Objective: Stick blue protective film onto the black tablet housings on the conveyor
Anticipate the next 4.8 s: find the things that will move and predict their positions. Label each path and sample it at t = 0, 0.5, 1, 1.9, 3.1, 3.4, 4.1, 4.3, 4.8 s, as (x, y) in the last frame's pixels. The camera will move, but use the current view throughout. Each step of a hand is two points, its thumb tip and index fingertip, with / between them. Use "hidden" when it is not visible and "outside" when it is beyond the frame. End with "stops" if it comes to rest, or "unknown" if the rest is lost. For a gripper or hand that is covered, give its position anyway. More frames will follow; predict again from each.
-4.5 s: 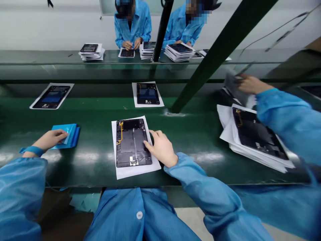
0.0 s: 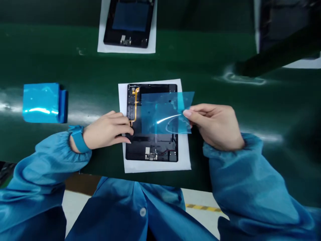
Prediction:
black tablet housing on white paper: (152, 123) (157, 116) (158, 112) (158, 111) (157, 116) (156, 115) (156, 119) stops
translucent blue protective film: (166, 113) (159, 119) (152, 119) (155, 119) (155, 117) (156, 118) (159, 124) (150, 117) (152, 119)
left hand: (130, 141)/(130, 134) (137, 146)/(135, 139) (138, 142)/(132, 146) (138, 145)/(132, 144) (137, 147)/(132, 144) (138, 140)/(137, 133) (149, 120)/(166, 112) (138, 131)/(137, 95) (138, 139)/(136, 95)
right hand: (183, 112)/(186, 113) (178, 119)/(180, 119) (176, 119)/(183, 122) (176, 121)/(183, 120) (174, 123)/(179, 120) (171, 125)/(175, 116) (177, 116)/(176, 115) (149, 137)/(146, 122) (144, 150)/(141, 125)

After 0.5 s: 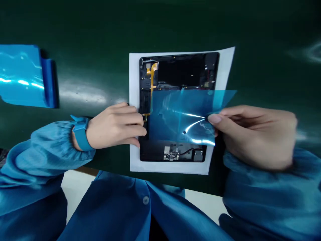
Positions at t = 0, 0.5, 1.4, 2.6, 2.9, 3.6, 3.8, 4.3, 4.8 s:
black tablet housing on white paper: (177, 108) (179, 103) (179, 103) (176, 109) (176, 108) (173, 113) (172, 112) (174, 117) (176, 120)
translucent blue protective film: (186, 116) (185, 117) (185, 118) (180, 116) (178, 115) (185, 130) (171, 114) stops
left hand: (145, 146)/(142, 135) (147, 142)/(138, 143) (146, 145)/(138, 142) (145, 147)/(138, 141) (147, 140)/(147, 129) (164, 113)/(189, 104) (147, 126)/(153, 75) (146, 137)/(150, 76) (145, 136)/(150, 74)
right hand: (206, 116)/(207, 116) (205, 116)/(210, 120) (203, 118)/(210, 116) (198, 120)/(205, 116) (193, 122)/(201, 111) (208, 113)/(205, 110) (161, 136)/(159, 115) (152, 150)/(152, 118) (160, 165)/(159, 133)

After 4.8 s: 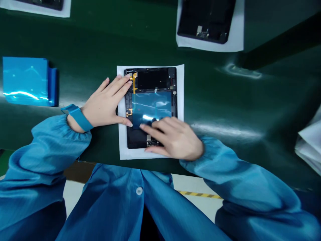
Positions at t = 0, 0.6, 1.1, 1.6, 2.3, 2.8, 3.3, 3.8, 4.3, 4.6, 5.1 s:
black tablet housing on white paper: (151, 108) (152, 107) (156, 109) (155, 111) (80, 36) outside stops
black tablet housing on white paper: (207, 17) (207, 17) (207, 17) (207, 17) (207, 17) outside (145, 0) (147, 68) (148, 108) (150, 106) (150, 106)
translucent blue protective film: (151, 109) (153, 111) (159, 110) (155, 112) (80, 34) outside stops
translucent blue protective film: hidden hidden hidden hidden (33, 82) (33, 82) (37, 85) (28, 83) (74, 101) (93, 126) outside
left hand: (133, 126)/(134, 81) (131, 126)/(131, 82) (137, 68)/(136, 60) (127, 56)/(125, 63) (57, 88)/(35, 86) (56, 90)/(46, 91) (53, 86)/(52, 89) (46, 86)/(39, 91) (70, 109)/(67, 114) (114, 139)/(110, 135) outside
right hand: (146, 149)/(144, 125) (172, 149)/(165, 123) (174, 124)/(176, 124) (173, 121)/(173, 109) unknown

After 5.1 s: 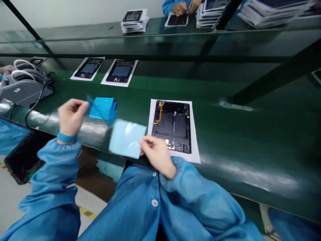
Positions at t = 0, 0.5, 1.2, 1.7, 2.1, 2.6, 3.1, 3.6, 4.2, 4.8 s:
black tablet housing on white paper: (172, 127) (172, 127) (172, 127) (174, 126) (175, 126) (175, 123) stops
translucent blue protective film: (100, 111) (99, 116) (164, 128) (181, 118) (179, 121) (176, 123) (176, 123) (176, 123) (175, 123) (175, 121)
pale blue backing sheet: (127, 139) (103, 165) hidden hidden hidden hidden hidden hidden hidden hidden
left hand: (92, 105)/(87, 106) (92, 124)/(89, 124) (152, 129)/(149, 126) (154, 131)/(144, 132) (155, 136)/(147, 139) (155, 133)/(154, 133) stops
right hand: (139, 141)/(138, 147) (103, 170)/(105, 165) (174, 136)/(167, 132) (193, 122)/(197, 125) unknown

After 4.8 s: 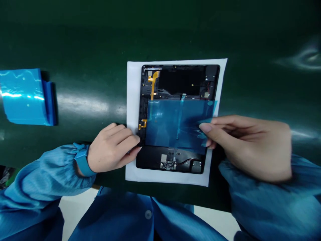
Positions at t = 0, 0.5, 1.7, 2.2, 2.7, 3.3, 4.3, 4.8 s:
black tablet housing on white paper: (176, 118) (174, 120) (181, 132) (182, 134) (190, 139) (188, 131) (188, 142) hidden
translucent blue protective film: (178, 124) hidden (194, 186) hidden (198, 153) (240, 186) (199, 155) hidden
left hand: (139, 145)/(136, 143) (148, 131)/(161, 126) (147, 143)/(147, 85) (147, 144)/(145, 84) (146, 144)/(146, 83) (147, 117)/(143, 82) (161, 71)/(156, 67) unknown
right hand: (198, 127)/(200, 124) (241, 101)/(230, 103) (153, 131)/(154, 99) (158, 147)/(163, 113) (195, 138)/(192, 101) (191, 148)/(185, 118) (219, 111)/(212, 91) (204, 99)/(191, 104)

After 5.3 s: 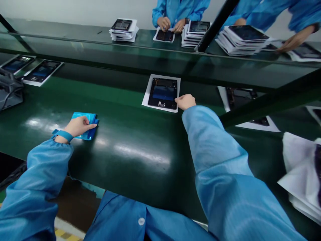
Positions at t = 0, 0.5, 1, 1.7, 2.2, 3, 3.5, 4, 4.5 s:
black tablet housing on white paper: (164, 92) (140, 95) stops
translucent blue protective film: (164, 93) (140, 95) stops
translucent blue protective film: (83, 124) (84, 125) (111, 125) (131, 138) (95, 119) (127, 147) (145, 148) (157, 146) (183, 136)
pale blue backing sheet: hidden hidden hidden (143, 130) (95, 195) hidden hidden hidden hidden
left hand: (96, 125)/(87, 126) (93, 126)/(88, 128) (109, 133)/(104, 133) (129, 141)/(122, 140) (90, 126)/(84, 125) (133, 160)/(131, 164) (131, 140)/(126, 136) (145, 140)/(138, 138) (153, 112)/(149, 111)
right hand: (173, 99)/(176, 98) (135, 130)/(133, 128) (105, 142)/(111, 127) (151, 136)/(152, 136) (100, 208)/(98, 204) (135, 160)/(133, 150) (158, 149)/(153, 149) (170, 150)/(169, 149) (195, 142)/(189, 142)

